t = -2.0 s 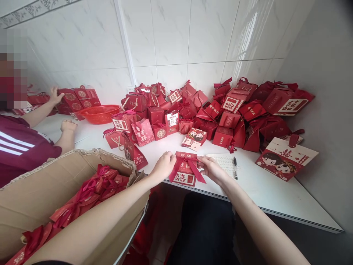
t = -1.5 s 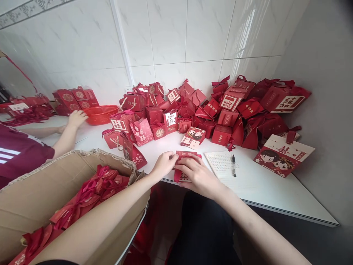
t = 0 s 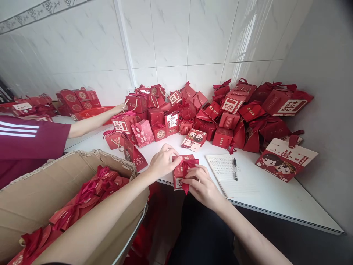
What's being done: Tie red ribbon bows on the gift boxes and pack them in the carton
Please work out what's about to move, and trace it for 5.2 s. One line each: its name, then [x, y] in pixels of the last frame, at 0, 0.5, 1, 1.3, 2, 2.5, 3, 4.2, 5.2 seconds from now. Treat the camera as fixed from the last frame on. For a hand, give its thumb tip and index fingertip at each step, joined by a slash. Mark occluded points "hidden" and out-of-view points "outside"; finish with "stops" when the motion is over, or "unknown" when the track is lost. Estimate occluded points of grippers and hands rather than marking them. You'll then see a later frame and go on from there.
red gift box with cream label and ribbon bow: [184, 172] [185, 171] [186, 173] [186, 173] [186, 171] [196, 157] [201, 164] [169, 198] [165, 197]
left hand: [180, 160]/[181, 161] [184, 162]/[185, 163] [177, 156]/[172, 155] [179, 158]/[174, 166] [179, 154]/[175, 163] [194, 175]/[195, 178] [204, 201]/[187, 136] [140, 222]/[142, 214] [129, 195]/[126, 207]
right hand: [188, 182]/[182, 182] [179, 192]/[174, 195] [194, 155]/[202, 167] [194, 157]/[201, 168] [192, 174]/[196, 151] [192, 172]/[216, 146] [204, 185]/[241, 143] [176, 209]/[186, 162] [175, 209]/[185, 163]

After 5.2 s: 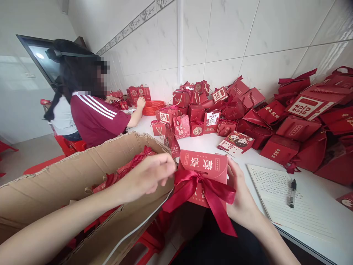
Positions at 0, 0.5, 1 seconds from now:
red gift box with cream label and ribbon bow: [202, 179] [208, 178] [212, 175]
left hand: [176, 165]/[170, 174] [195, 207]/[199, 215] [193, 206]/[178, 135]
right hand: [207, 194]/[226, 157] [204, 194]/[230, 158] [208, 194]/[236, 154]

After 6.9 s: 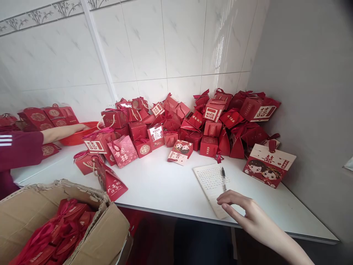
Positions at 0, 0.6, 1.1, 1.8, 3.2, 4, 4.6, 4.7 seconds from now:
red cube gift box with gold emblem and ribbon: [143, 148] [143, 148] [143, 148] [143, 148] [170, 191] [167, 193] [173, 209] [171, 209]
right hand: [222, 203]/[219, 209] [225, 181]/[224, 182] [222, 185]/[220, 182] [224, 185]/[220, 181] [223, 181]/[223, 181] [165, 198]/[162, 202] [183, 181]/[191, 196] [180, 184]/[191, 200]

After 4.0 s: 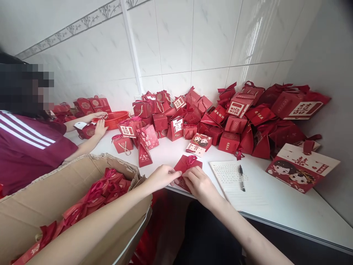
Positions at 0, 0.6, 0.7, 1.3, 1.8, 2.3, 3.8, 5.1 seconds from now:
red cube gift box with gold emblem and ribbon: [186, 174] [191, 188] [189, 187] [189, 182] [189, 179] [182, 180] [184, 181] [186, 182]
left hand: [181, 172]/[178, 181] [179, 167]/[177, 171] [179, 166]/[176, 169] [177, 169]/[173, 176] [151, 138]/[149, 143] [181, 114]/[185, 119] [180, 166]/[180, 168] [184, 167]/[182, 169]
right hand: [185, 177]/[181, 179] [201, 167]/[207, 181] [199, 169]/[207, 184] [207, 168]/[210, 176] [248, 141]/[254, 153] [209, 107]/[192, 117] [187, 168]/[188, 170] [192, 167]/[190, 170]

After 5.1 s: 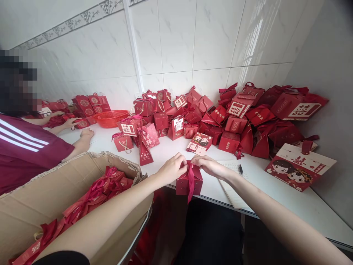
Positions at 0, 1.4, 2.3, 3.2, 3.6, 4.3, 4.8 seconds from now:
left hand: [186, 166]/[184, 167] [174, 149]/[175, 154] [165, 157]/[163, 156] [157, 132]/[158, 132] [178, 130]/[178, 129] [192, 126]/[191, 129] [190, 118]/[186, 127]
right hand: [194, 165]/[193, 168] [191, 164]/[192, 168] [236, 131]/[232, 135] [232, 162]/[228, 164] [206, 130]/[202, 130] [191, 123]/[192, 130] [189, 124]/[193, 126]

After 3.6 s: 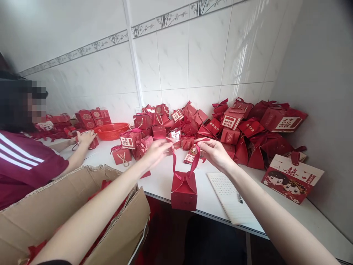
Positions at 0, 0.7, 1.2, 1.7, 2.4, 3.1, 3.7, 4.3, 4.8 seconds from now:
left hand: [174, 143]/[174, 143] [186, 140]/[185, 143] [184, 134]/[181, 141] [184, 134]/[184, 144] [181, 137]/[181, 144] [149, 169]/[137, 179] [174, 178]/[171, 185] [175, 179]/[171, 183] [177, 180]/[176, 186]
right hand: [199, 144]/[196, 143] [184, 138]/[186, 143] [182, 139]/[187, 141] [182, 152]/[187, 152] [192, 141]/[188, 140] [230, 171]/[229, 166] [193, 178]/[199, 186] [198, 177]/[204, 185] [203, 180]/[207, 185]

